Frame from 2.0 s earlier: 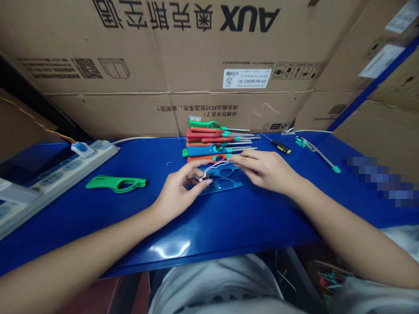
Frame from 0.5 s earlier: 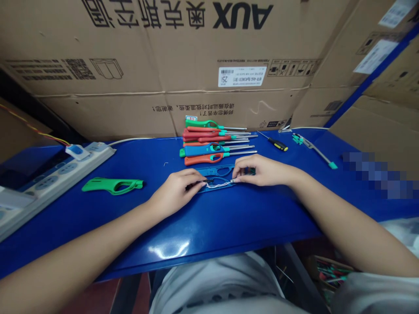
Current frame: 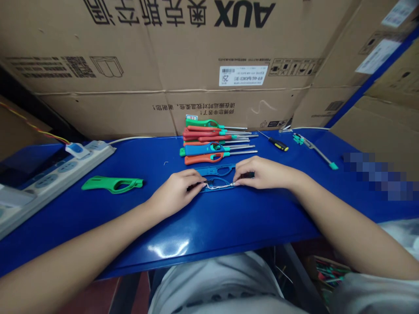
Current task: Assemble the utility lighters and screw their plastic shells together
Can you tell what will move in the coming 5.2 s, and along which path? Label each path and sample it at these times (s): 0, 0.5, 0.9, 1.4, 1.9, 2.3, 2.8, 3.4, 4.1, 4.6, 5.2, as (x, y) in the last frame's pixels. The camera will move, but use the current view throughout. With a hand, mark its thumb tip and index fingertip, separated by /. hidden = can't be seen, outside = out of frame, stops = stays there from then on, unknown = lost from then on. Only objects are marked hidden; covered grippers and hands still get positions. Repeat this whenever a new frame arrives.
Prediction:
right hand: (236, 185)/(234, 187) (234, 185)/(234, 188) (235, 185)/(236, 187) (236, 186)/(229, 181) (231, 190)/(226, 186) (230, 189)/(227, 186) (225, 189)/(226, 186) (229, 190)/(228, 185) (230, 190)/(227, 186) (228, 192)/(223, 185) (224, 189)/(224, 188)

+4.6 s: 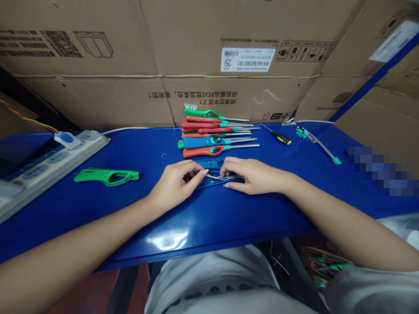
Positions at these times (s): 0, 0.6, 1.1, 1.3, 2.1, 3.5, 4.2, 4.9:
left hand: (208, 172)/(204, 178) (208, 172)/(203, 179) (207, 174)/(207, 176) (207, 177)/(208, 176) (204, 181)/(206, 181) (212, 193)/(217, 179) (203, 191)/(217, 180) (202, 192)/(215, 186)

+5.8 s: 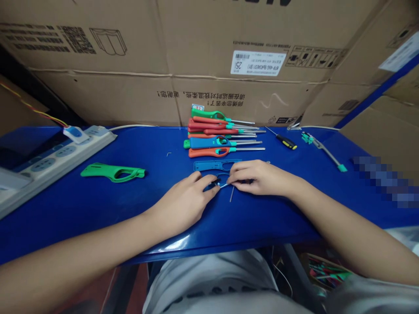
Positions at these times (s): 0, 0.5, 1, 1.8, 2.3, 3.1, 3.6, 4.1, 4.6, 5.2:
metal lighter nozzle with white wires: (227, 184) (226, 184) (226, 184) (226, 185) (226, 185) (226, 186) (254, 179) stops
teal plastic trigger: (305, 137) (305, 137) (305, 137) (305, 137) (305, 137) (305, 137) (308, 136) (310, 135) (277, 138) (256, 154)
left hand: (207, 195)/(220, 188) (207, 195)/(220, 188) (208, 196)/(221, 188) (208, 196)/(221, 188) (208, 196)/(221, 188) (210, 194)/(223, 190) (212, 189)/(227, 186) (216, 189)/(225, 182) stops
right hand: (235, 184)/(228, 187) (235, 185)/(229, 186) (234, 185)/(228, 186) (234, 187)/(227, 188) (235, 187)/(228, 189) (234, 190)/(230, 191) (288, 124)/(283, 124) (307, 142)/(306, 140) (273, 144)/(271, 136) (254, 159)/(253, 157)

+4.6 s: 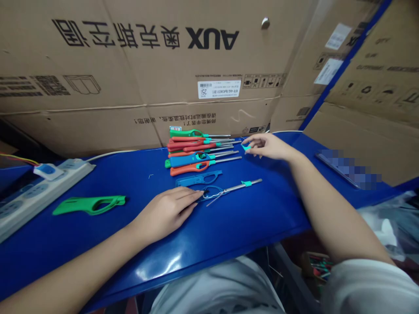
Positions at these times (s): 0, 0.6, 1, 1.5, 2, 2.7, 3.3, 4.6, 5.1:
metal lighter nozzle with white wires: (234, 188) (234, 188) (234, 188) (234, 188) (234, 188) (234, 188) (212, 201) (208, 204) (208, 201)
open blue lighter shell half: (204, 195) (203, 195) (203, 196) (202, 196) (203, 195) (200, 199) (193, 202) (192, 202) (191, 199)
teal plastic trigger: (246, 148) (231, 164) (232, 167) (232, 168) (231, 169) (224, 171) (203, 197) stops
left hand: (195, 204)/(206, 195) (194, 204)/(206, 193) (195, 205)/(205, 194) (194, 204)/(206, 195) (194, 204)/(206, 196) (195, 206)/(203, 196) (197, 207)/(200, 198) (200, 202)/(200, 204) (196, 200)/(200, 197)
right hand: (245, 153)/(243, 147) (230, 169)/(231, 168) (232, 167)/(228, 166) (230, 167)/(237, 168) (227, 166)/(231, 169) (228, 175)/(233, 174) (212, 195)/(213, 198) (209, 204)/(212, 197) (208, 201)/(210, 196)

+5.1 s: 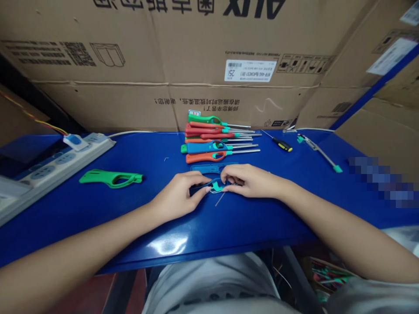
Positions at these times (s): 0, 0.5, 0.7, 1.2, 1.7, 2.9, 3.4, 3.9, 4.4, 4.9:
metal lighter nozzle with white wires: (224, 192) (224, 191) (225, 192) (226, 192) (227, 191) (248, 179) (248, 179) (248, 179) (248, 179) (225, 185)
small silver metal lever: hidden hidden hidden hidden hidden hidden hidden (307, 125) (216, 150) (206, 166)
left hand: (211, 188)/(215, 186) (212, 190)/(216, 181) (212, 190)/(216, 181) (213, 195)/(216, 181) (209, 195)/(220, 192) (208, 190)/(213, 184) (207, 190)/(214, 184) (210, 190)/(217, 183) (214, 174)/(214, 161) (209, 172)/(209, 172)
right hand: (224, 191)/(225, 186) (224, 189)/(223, 187) (224, 190)/(222, 191) (226, 188)/(224, 192) (227, 188)/(225, 190) (311, 144)/(313, 143) unknown

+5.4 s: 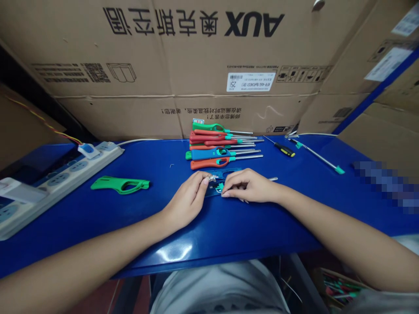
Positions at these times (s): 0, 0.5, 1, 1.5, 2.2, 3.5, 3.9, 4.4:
small silver metal lever: (213, 177) (217, 184) (220, 185) stops
left hand: (210, 180)/(215, 182) (215, 188)/(222, 185) (215, 189)/(222, 185) (215, 187)/(221, 186) (215, 188)/(221, 186) (216, 188)/(222, 186) stops
right hand: (224, 197)/(223, 198) (224, 194)/(223, 197) (224, 188)/(226, 191) (224, 185)/(227, 188) (224, 185)/(228, 188) stops

